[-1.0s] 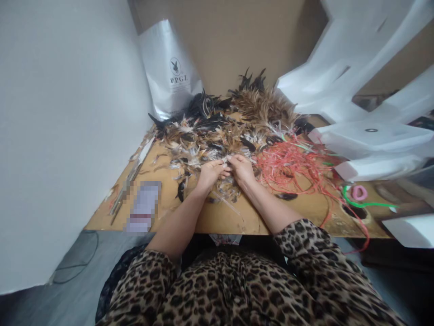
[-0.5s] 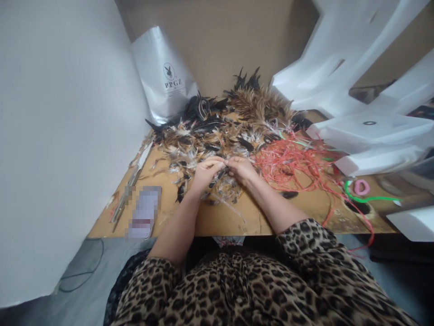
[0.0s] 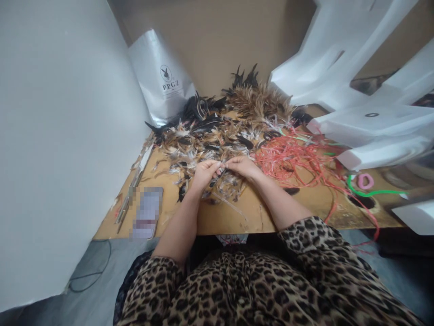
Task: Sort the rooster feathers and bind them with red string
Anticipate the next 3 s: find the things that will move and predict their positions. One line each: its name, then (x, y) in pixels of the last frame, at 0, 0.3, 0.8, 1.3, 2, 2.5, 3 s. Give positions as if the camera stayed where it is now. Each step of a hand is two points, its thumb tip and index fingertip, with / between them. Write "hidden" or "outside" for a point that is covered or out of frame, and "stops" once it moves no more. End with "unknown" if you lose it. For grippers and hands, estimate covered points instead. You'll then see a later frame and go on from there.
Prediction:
right hand: (224, 166)/(225, 168) (228, 168)/(231, 171) (223, 161)/(224, 165) (224, 168)/(219, 167) (224, 167)/(224, 170) (223, 169)/(223, 172) (223, 169)/(216, 165)

